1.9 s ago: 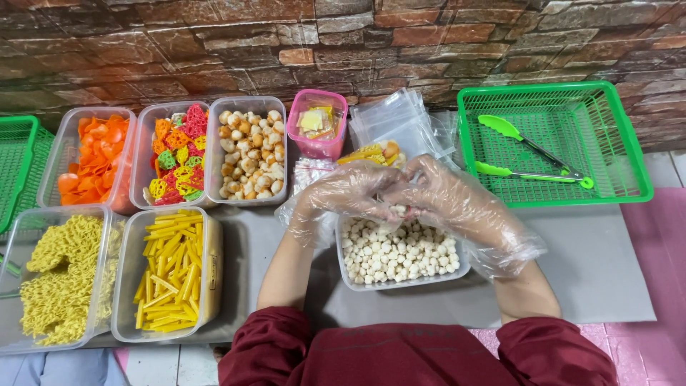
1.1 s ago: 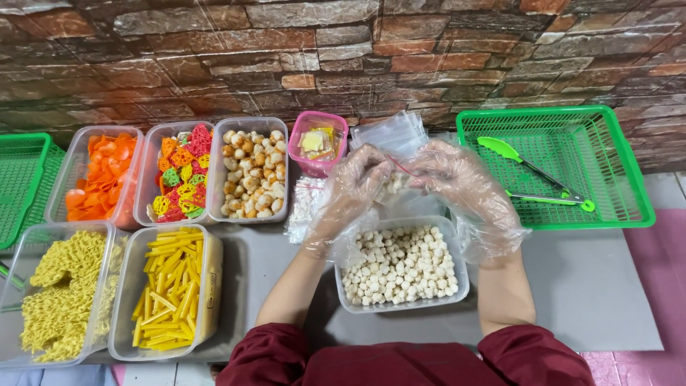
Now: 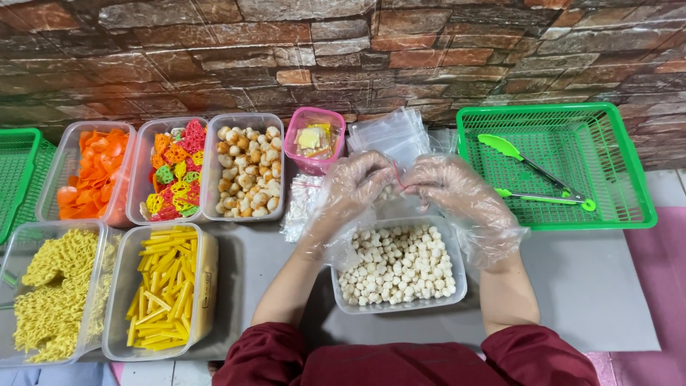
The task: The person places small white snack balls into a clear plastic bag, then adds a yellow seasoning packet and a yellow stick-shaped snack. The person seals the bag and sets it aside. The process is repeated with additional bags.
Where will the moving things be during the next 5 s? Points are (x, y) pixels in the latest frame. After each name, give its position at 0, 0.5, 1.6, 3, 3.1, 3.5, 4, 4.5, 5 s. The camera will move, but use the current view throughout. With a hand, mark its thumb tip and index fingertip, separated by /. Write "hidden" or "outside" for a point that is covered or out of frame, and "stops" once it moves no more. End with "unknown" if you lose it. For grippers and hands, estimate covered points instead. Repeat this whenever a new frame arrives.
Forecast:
small zip bag of white snack balls: (391, 191) (400, 149) (389, 199) (385, 200) (386, 200) (378, 193) (377, 208) (379, 210) (393, 221)
left hand: (406, 181)/(405, 182) (390, 177)/(379, 142) (400, 175)/(395, 179) (396, 174)/(394, 176) (399, 173)/(398, 176) (390, 169)/(392, 171) (387, 185)/(384, 189) (389, 189)/(388, 200) (404, 206)/(401, 201)
right hand: (403, 196)/(396, 193) (424, 155)/(423, 151) (402, 199)/(399, 196) (391, 205)/(392, 191) (385, 204)/(393, 195) (425, 187)/(425, 161) (376, 274)/(370, 245) (422, 251)/(415, 249) (425, 222)/(419, 212)

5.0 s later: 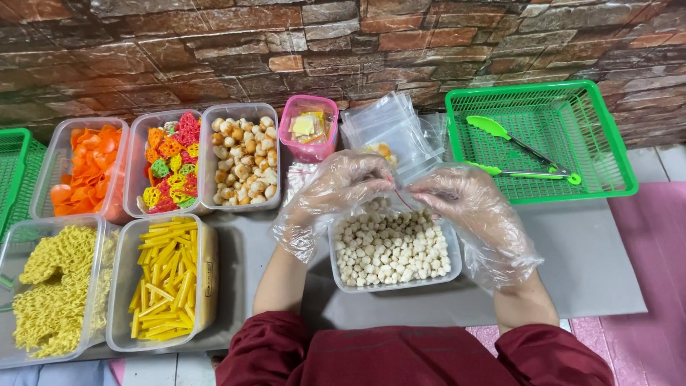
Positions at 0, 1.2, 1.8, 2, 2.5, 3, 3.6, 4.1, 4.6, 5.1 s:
small zip bag of white snack balls: (384, 202) (398, 231) (388, 230) (392, 221) (397, 216) (392, 219) (388, 218) (375, 220) (376, 208) (376, 205)
left hand: (393, 184)/(390, 181) (407, 230)/(403, 196) (385, 213)/(389, 201) (382, 210)/(391, 199) (402, 208)/(401, 198) (390, 195)/(394, 195) (390, 197)/(392, 192) (377, 199)/(374, 196) (371, 185)/(374, 186) (374, 184)/(375, 180)
right hand: (415, 201)/(409, 192) (402, 226)/(398, 220) (391, 223)/(384, 224) (407, 224)/(403, 223) (428, 201)/(406, 193) (424, 222)/(404, 206) (392, 218)/(378, 211) (404, 260)/(386, 244) (360, 261)/(357, 239) (356, 264)/(347, 252)

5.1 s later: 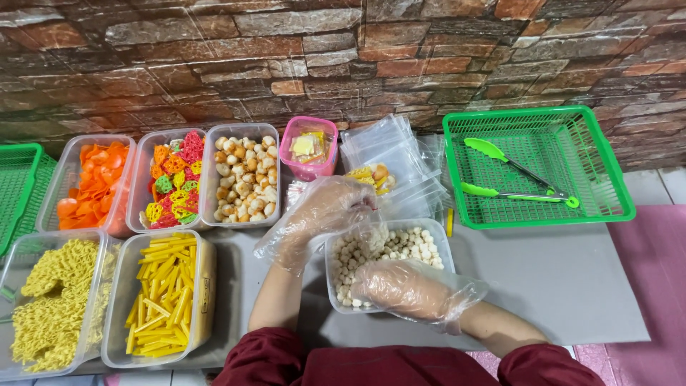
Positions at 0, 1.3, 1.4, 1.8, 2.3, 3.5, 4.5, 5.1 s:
small zip bag of white snack balls: (371, 233) (373, 241) (375, 242) (385, 213) (385, 210) (383, 196) stops
left hand: (369, 212)/(370, 208) (377, 224)/(374, 215) (377, 223)/(375, 217) (383, 208)/(383, 183) (385, 194)/(378, 192) (380, 188)/(379, 183) (381, 194)/(375, 195) (379, 191)/(374, 189)
right hand: (345, 299)/(338, 283) (392, 244)/(374, 196) (386, 236)/(379, 212) (405, 202)/(403, 197) (404, 197)/(402, 188) (391, 175)/(392, 175) (388, 183)/(385, 186) (391, 182)/(388, 186)

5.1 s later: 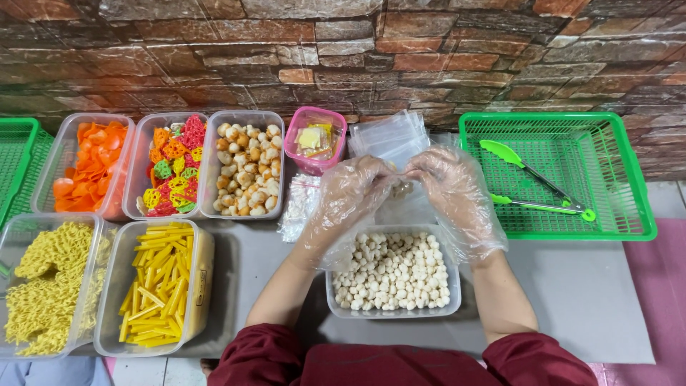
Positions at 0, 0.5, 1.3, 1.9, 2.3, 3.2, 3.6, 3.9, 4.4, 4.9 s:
small zip bag of white snack balls: (400, 188) (399, 189) (401, 188) (403, 188) (404, 188) (396, 188) (398, 185) (397, 181) (385, 180) (391, 190)
left hand: (392, 179)/(387, 177) (395, 176)/(393, 173) (396, 178)/(395, 175) (395, 178)/(394, 176) (400, 180)/(397, 177) (391, 180)/(390, 172) (400, 180)/(399, 170) (401, 188)/(405, 171) (404, 183)/(406, 163) (391, 179)/(395, 159)
right hand: (406, 170)/(402, 175) (402, 177)/(403, 175) (417, 179)/(416, 178) (423, 181)/(429, 174) (425, 171)/(426, 170) (401, 175)/(402, 173) (406, 170)/(403, 174) (407, 167)/(404, 170) (394, 181)/(397, 156) (403, 179)/(401, 168)

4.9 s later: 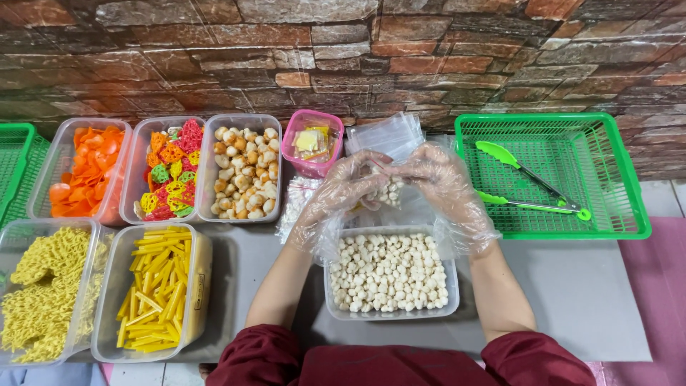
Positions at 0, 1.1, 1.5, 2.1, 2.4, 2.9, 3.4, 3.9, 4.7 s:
small zip bag of white snack balls: (387, 190) (383, 169) (390, 171) (432, 145) (415, 254) (391, 242) stops
clear bag of yellow sticks and mixed snacks: hidden (378, 190) (378, 190) (378, 190) (378, 190) (382, 184) (373, 178) (368, 176) (387, 190)
left hand: (387, 179)/(390, 159) (382, 170)/(379, 147) (397, 181)/(392, 162) (375, 165)/(370, 141) (374, 164)/(374, 148) (373, 167)/(375, 153) (360, 155)/(361, 145) (359, 152)/(358, 151) (384, 167)/(383, 165)
right hand: (399, 178)/(396, 167) (390, 178)/(384, 153) (389, 187)/(389, 160) (435, 157)/(445, 133) (416, 259)/(399, 238) (429, 174)/(436, 151) (402, 173)/(423, 159) (401, 181)/(404, 172) (453, 161)/(446, 158)

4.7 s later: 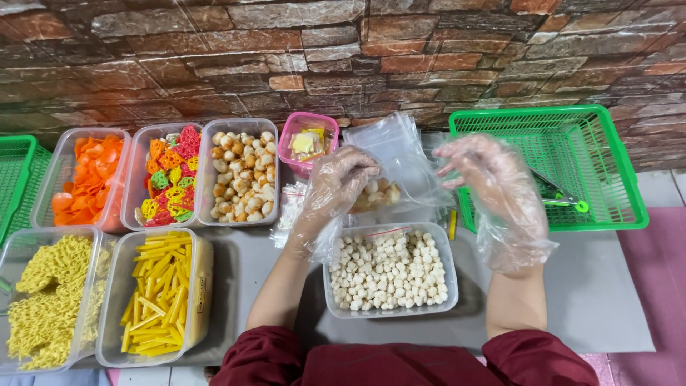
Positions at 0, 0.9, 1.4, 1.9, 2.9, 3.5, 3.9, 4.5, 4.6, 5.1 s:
left hand: (379, 170)/(378, 167) (392, 175)/(393, 177) (393, 177)/(395, 181) (409, 221)/(394, 137) (391, 203)/(391, 141) (391, 201)/(389, 139) (393, 200)/(391, 138) (403, 204)/(397, 141) stops
right hand: (446, 161)/(440, 159) (389, 191)/(378, 190) (380, 199)/(382, 208) (399, 177)/(381, 160) (415, 224)/(398, 206) (391, 232)/(379, 235) (378, 201)/(361, 220) (375, 182)/(366, 202) (401, 170)/(392, 187) (387, 195)/(383, 214)

